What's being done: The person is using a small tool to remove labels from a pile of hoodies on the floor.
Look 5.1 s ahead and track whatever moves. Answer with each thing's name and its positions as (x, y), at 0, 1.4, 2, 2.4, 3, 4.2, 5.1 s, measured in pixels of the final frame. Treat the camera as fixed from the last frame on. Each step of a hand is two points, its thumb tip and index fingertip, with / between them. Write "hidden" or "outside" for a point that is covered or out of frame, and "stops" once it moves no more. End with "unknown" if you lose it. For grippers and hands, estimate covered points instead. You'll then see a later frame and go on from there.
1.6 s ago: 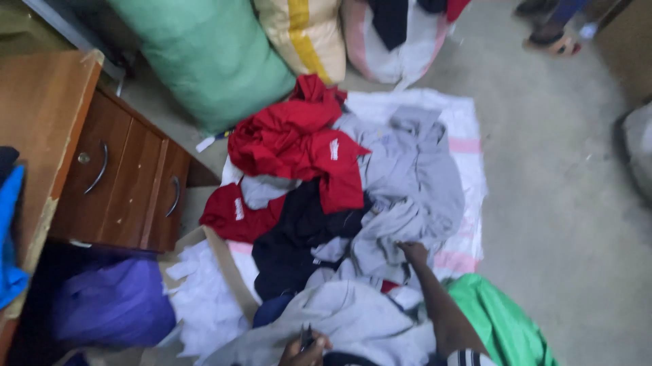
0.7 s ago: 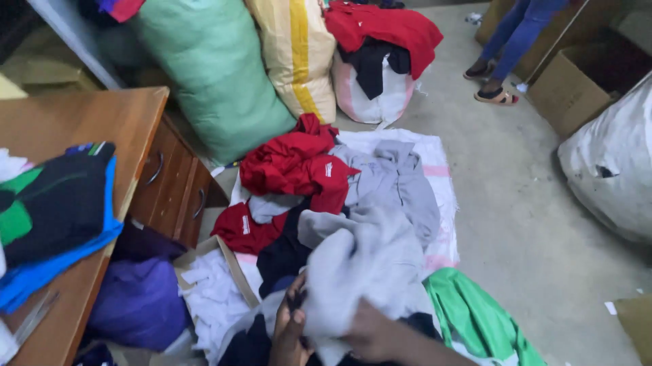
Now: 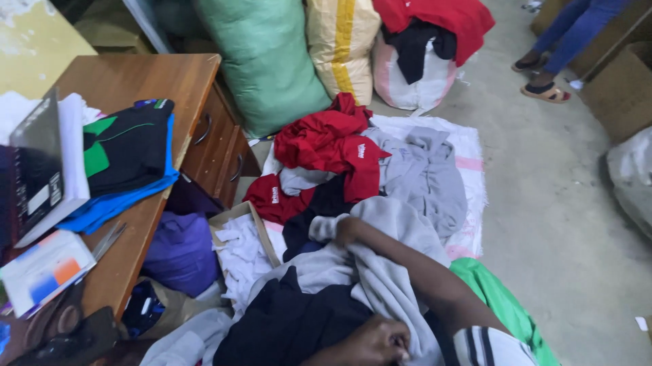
grey hoodie with ICEA Lion logo: (382, 259) (368, 299) (368, 284) (375, 289) (371, 294) (370, 298) (375, 301)
small purple thread snips: hidden outside outside outside (386, 363) (385, 361) (373, 348)
left hand: (402, 355)/(403, 351) outside outside outside/(390, 355) outside/(385, 349) outside/(382, 358) (369, 361)/(383, 340)
right hand: (333, 245)/(346, 233) (448, 292)/(422, 273) outside/(408, 330) (416, 359)/(413, 327) (414, 363)/(409, 329) (407, 354)/(399, 329) (408, 362)/(405, 329)

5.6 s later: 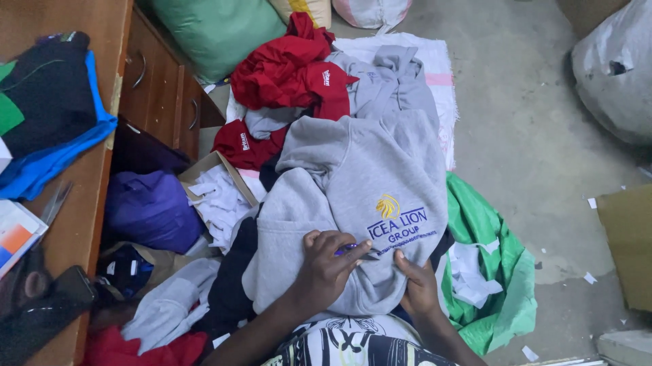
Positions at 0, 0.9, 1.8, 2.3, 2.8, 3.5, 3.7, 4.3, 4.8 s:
small purple thread snips: (359, 251) (365, 254) (361, 248) (368, 249) (362, 242) (367, 245) (367, 245) (376, 251) (364, 247)
left hand: (356, 263)/(370, 244) (365, 266)/(377, 245) (363, 261)/(371, 242) (371, 262)/(379, 245) (363, 252)/(366, 236) (369, 254)/(374, 241) (370, 257)/(373, 237) (376, 262)/(380, 246) (366, 262)/(376, 243)
right hand: (396, 257)/(391, 233) (394, 257)/(388, 232) (392, 259)/(386, 233) (388, 262)/(387, 235) (382, 269)/(387, 233) (381, 270)/(388, 232) (393, 265)/(388, 244) (396, 259)/(401, 230) (398, 258)/(394, 234)

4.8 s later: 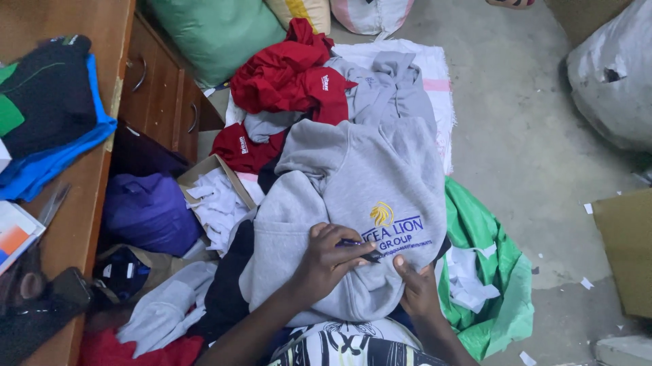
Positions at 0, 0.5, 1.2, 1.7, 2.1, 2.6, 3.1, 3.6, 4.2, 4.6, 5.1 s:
small purple thread snips: (363, 250) (364, 251) (365, 250) (365, 250) (365, 248) (364, 252) (367, 255) (366, 252) (371, 251) (371, 252) (363, 264)
left hand: (364, 265)/(375, 246) (364, 264)/(376, 249) (368, 264)/(375, 247) (366, 260)/(374, 247) (365, 260)/(373, 246) (361, 264)/(372, 252) (369, 269)/(376, 253) (365, 264)/(372, 252) (372, 262)/(380, 251) (368, 260)/(379, 249) (362, 277)/(365, 257)
right hand: (396, 261)/(392, 237) (396, 260)/(391, 235) (395, 259)/(383, 242) (392, 263)/(386, 238) (392, 265)/(385, 242) (391, 269)/(395, 243) (390, 269)/(394, 240) (389, 271)/(392, 243) (388, 273)/(391, 250) stops

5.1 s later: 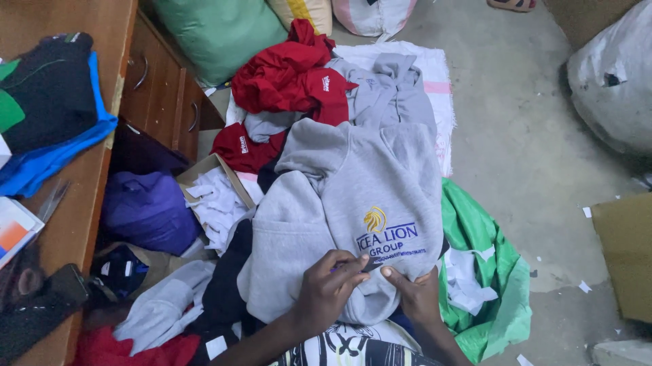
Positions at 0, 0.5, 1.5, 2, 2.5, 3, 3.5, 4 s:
small purple thread snips: (363, 266) (367, 265) (366, 261) (373, 250) (372, 244) (385, 248) stops
left hand: (362, 280)/(365, 259) (368, 278)/(370, 261) (366, 272)/(376, 257) (370, 262)/(385, 254) (371, 256)/(382, 244) (382, 257)/(394, 247) stops
right hand: (385, 274)/(389, 252) (385, 275)/(385, 257) (418, 251)/(406, 240) (415, 257)/(404, 245) (404, 266)/(398, 255) (398, 269)/(408, 246) (396, 272)/(405, 249) (399, 272)/(402, 253)

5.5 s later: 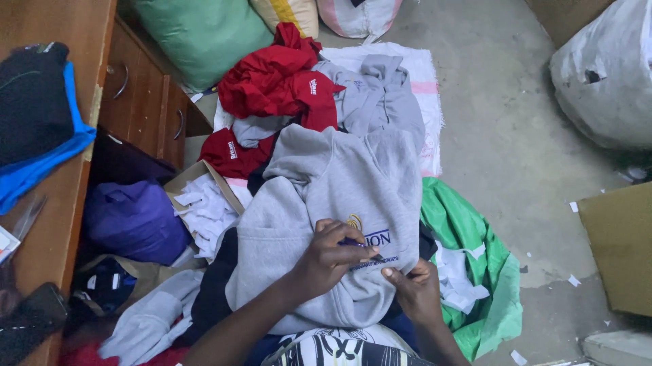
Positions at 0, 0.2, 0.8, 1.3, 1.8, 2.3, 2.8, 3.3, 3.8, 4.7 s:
small purple thread snips: (369, 253) (369, 253) (365, 248) (368, 252) (378, 240) (365, 238) (354, 254) (362, 239) stops
left hand: (365, 261)/(376, 257) (367, 262)/(379, 254) (364, 259)/(376, 245) (362, 259)/(375, 252) (375, 249)/(387, 234) (367, 249)/(375, 233) (352, 264)/(367, 249) (355, 256)/(374, 248) stops
right hand: (386, 274)/(384, 259) (400, 272)/(393, 251) (404, 256)/(394, 243) (404, 257)/(395, 245) (394, 262)/(394, 247) (394, 265)/(390, 249) (382, 270)/(385, 246) (383, 273)/(387, 250) (382, 274)/(386, 251) (381, 273)/(385, 256)

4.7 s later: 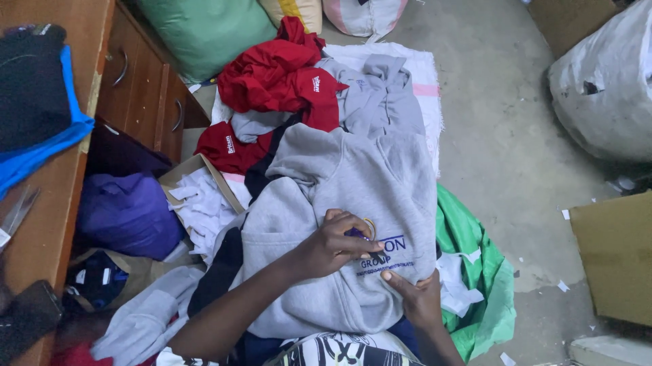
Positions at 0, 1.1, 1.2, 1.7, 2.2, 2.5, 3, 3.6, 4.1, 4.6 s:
grey hoodie with ICEA Lion logo: (344, 222) (330, 212) (336, 211) (328, 218) stops
small purple thread snips: (370, 247) (328, 283) (336, 277) (356, 276) (348, 274) (351, 271) (347, 271) (338, 258) (341, 261) (333, 256)
left hand: (364, 258)/(380, 251) (346, 295)/(345, 258) (356, 299)/(353, 256) (349, 272)/(356, 261) (349, 285)/(348, 249) (354, 285)/(348, 254) (349, 281)/(350, 249) (340, 270)/(356, 251) (342, 271)/(357, 253) (337, 269)/(353, 248)
right hand: (386, 278)/(389, 261) (367, 245)/(378, 194) (362, 274)/(365, 248) (368, 279)/(375, 247) (364, 276)/(370, 238) stops

